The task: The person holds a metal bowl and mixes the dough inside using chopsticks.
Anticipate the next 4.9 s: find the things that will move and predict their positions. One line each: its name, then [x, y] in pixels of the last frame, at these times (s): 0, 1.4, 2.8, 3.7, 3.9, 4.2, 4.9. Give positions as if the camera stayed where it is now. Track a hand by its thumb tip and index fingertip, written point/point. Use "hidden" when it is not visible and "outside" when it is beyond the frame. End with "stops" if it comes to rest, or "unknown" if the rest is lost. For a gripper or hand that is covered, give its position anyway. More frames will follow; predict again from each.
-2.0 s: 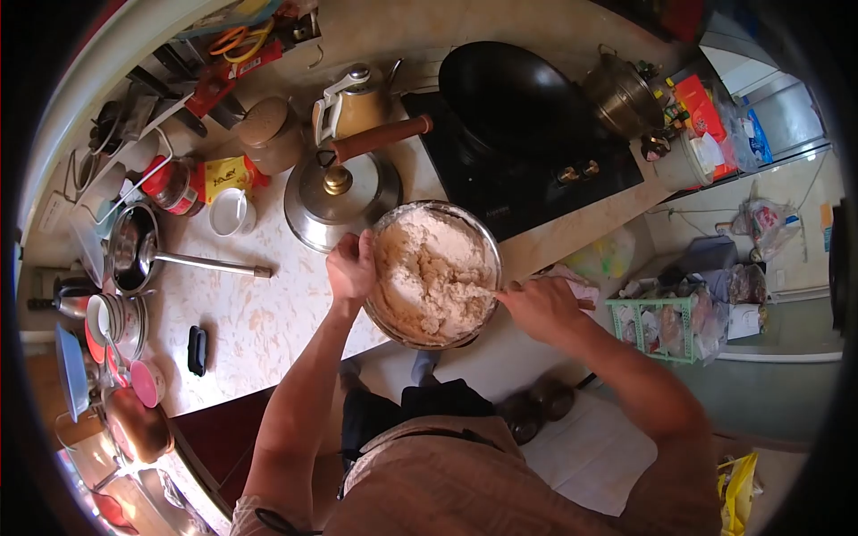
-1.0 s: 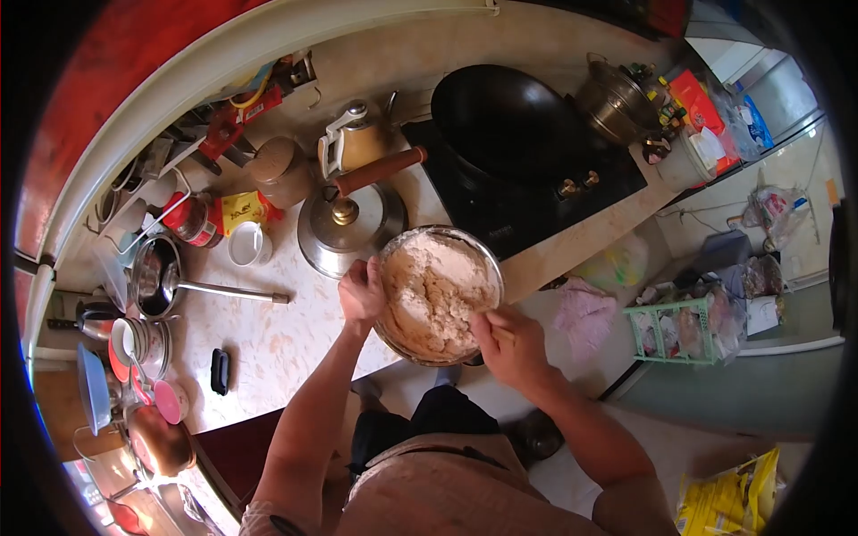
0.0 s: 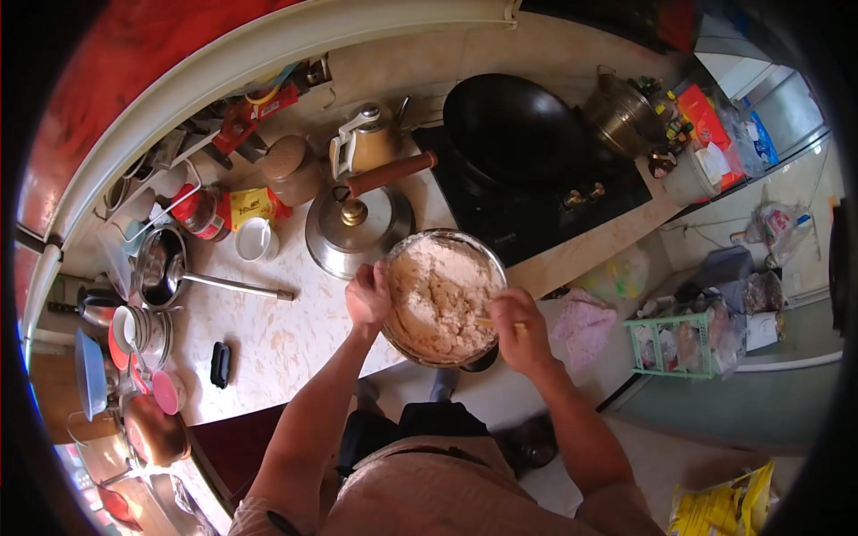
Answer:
wooden chopsticks: [491, 323] [488, 310] [484, 267] [477, 234] [483, 238] [473, 251] [486, 263]
right hand: [497, 301]/[495, 312] [541, 279]/[509, 302] [542, 219]/[512, 249] [471, 200]/[458, 239] [478, 206]/[460, 243] [519, 199]/[496, 237] [533, 220]/[504, 250]

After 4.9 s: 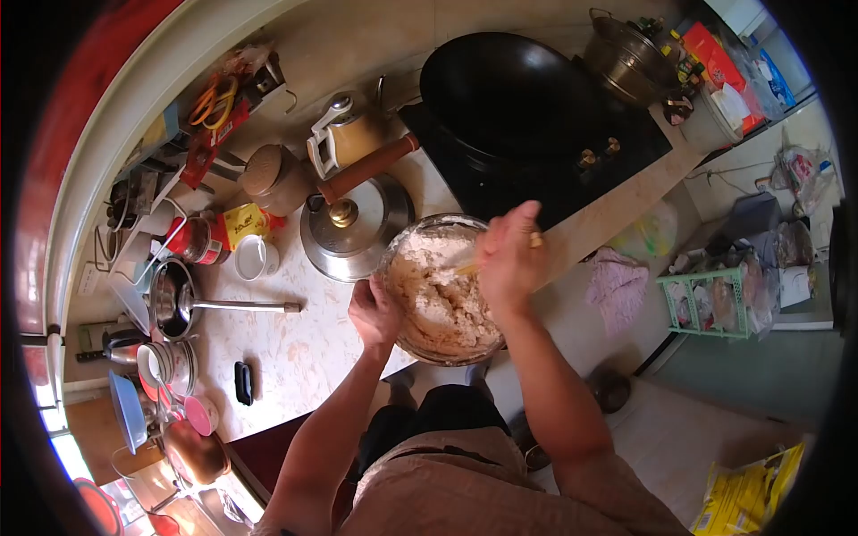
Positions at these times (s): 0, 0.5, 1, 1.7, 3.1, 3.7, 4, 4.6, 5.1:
wooden chopsticks: [477, 265] [537, 262] [531, 269] [552, 286] [521, 270] [530, 309] [497, 338] [479, 343] [486, 339]
right hand: [529, 205]/[499, 245] [541, 230]/[517, 263] [584, 223]/[551, 254] [614, 253]/[582, 283] [568, 225]/[550, 263] [591, 283]/[567, 313] [548, 334]/[522, 353] [528, 324]/[507, 344] [533, 296]/[515, 325]

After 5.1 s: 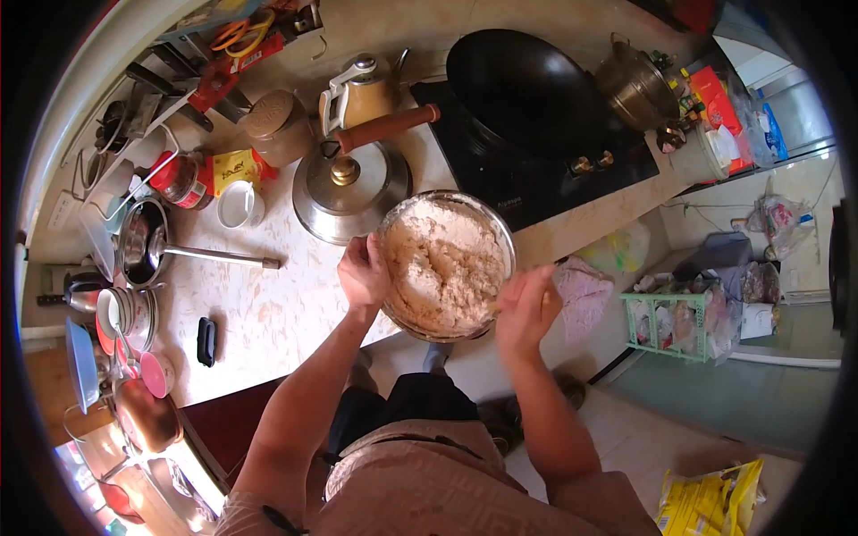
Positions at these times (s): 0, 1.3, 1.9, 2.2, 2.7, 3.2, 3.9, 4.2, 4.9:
wooden chopsticks: [495, 306] [499, 291] [512, 291] [496, 287] [519, 285] [503, 286] [507, 269] [475, 243] [504, 266]
right hand: [548, 267]/[523, 296] [564, 257]/[533, 281] [585, 254]/[547, 276] [548, 253]/[515, 273] [595, 257]/[558, 274] [522, 268]/[525, 272] [539, 281]/[540, 281] [490, 248]/[492, 249] [537, 269]/[535, 266]

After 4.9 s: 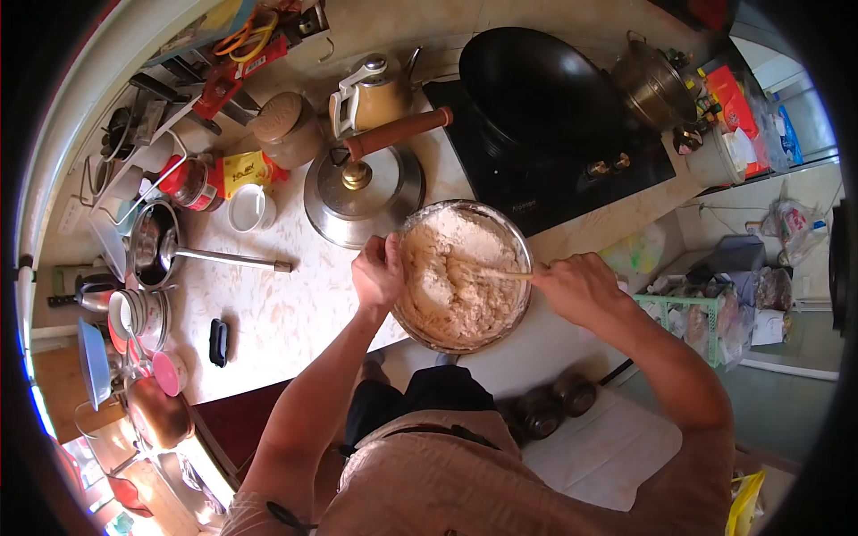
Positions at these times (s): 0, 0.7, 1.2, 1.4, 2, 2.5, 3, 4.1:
wooden chopsticks: [517, 276] [512, 250] [506, 267] [480, 259] [484, 254] [506, 265] [511, 272] [510, 247]
right hand: [551, 280]/[548, 277] [535, 270]/[533, 260] [518, 287]/[519, 286] [491, 279]/[491, 277] [495, 284]/[495, 283] [526, 286]/[526, 288] [530, 291]/[532, 288] [537, 258]/[533, 252]

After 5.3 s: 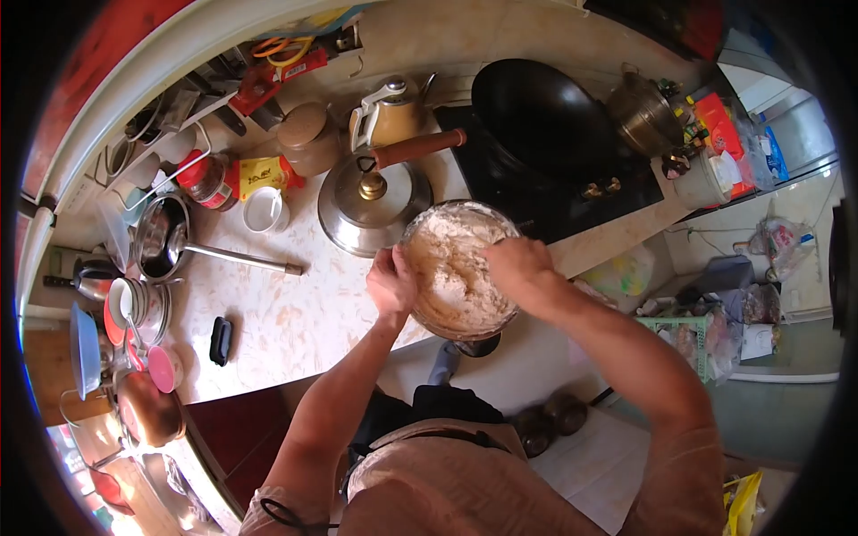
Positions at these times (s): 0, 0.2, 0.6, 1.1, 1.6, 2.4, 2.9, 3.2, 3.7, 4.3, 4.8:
right hand: [488, 255]/[501, 264] [484, 271]/[498, 276] [512, 265]/[512, 268] [505, 249]/[507, 247] [494, 256]/[491, 256] [512, 271]/[507, 272] [520, 266]/[519, 268] [518, 264]/[515, 264] [485, 259]/[482, 259] [510, 254]/[512, 260] [501, 265]/[514, 271]

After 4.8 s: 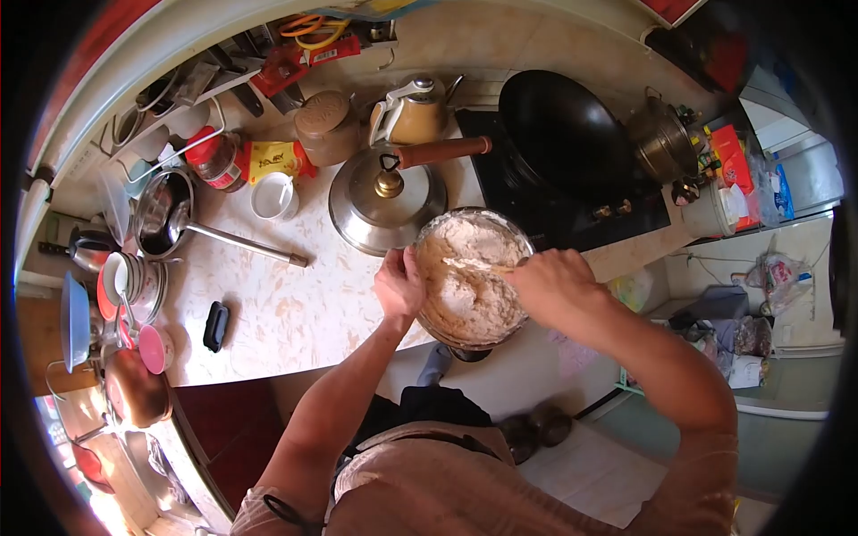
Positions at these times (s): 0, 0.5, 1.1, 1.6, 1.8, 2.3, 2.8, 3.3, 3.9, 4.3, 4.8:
wooden chopsticks: [499, 268] [468, 331] [473, 309] [479, 332] [486, 324] [504, 324] [517, 305] [529, 300] [513, 324] [505, 326] [537, 325]
right hand: [519, 282]/[529, 288] [472, 341]/[478, 347] [485, 335]/[485, 337] [486, 345]/[490, 348] [498, 329]/[501, 333] [520, 330]/[520, 328] [540, 307]/[542, 308] [556, 314]/[555, 312] [532, 346]/[527, 349] [511, 339]/[520, 343] [556, 333]/[557, 324]

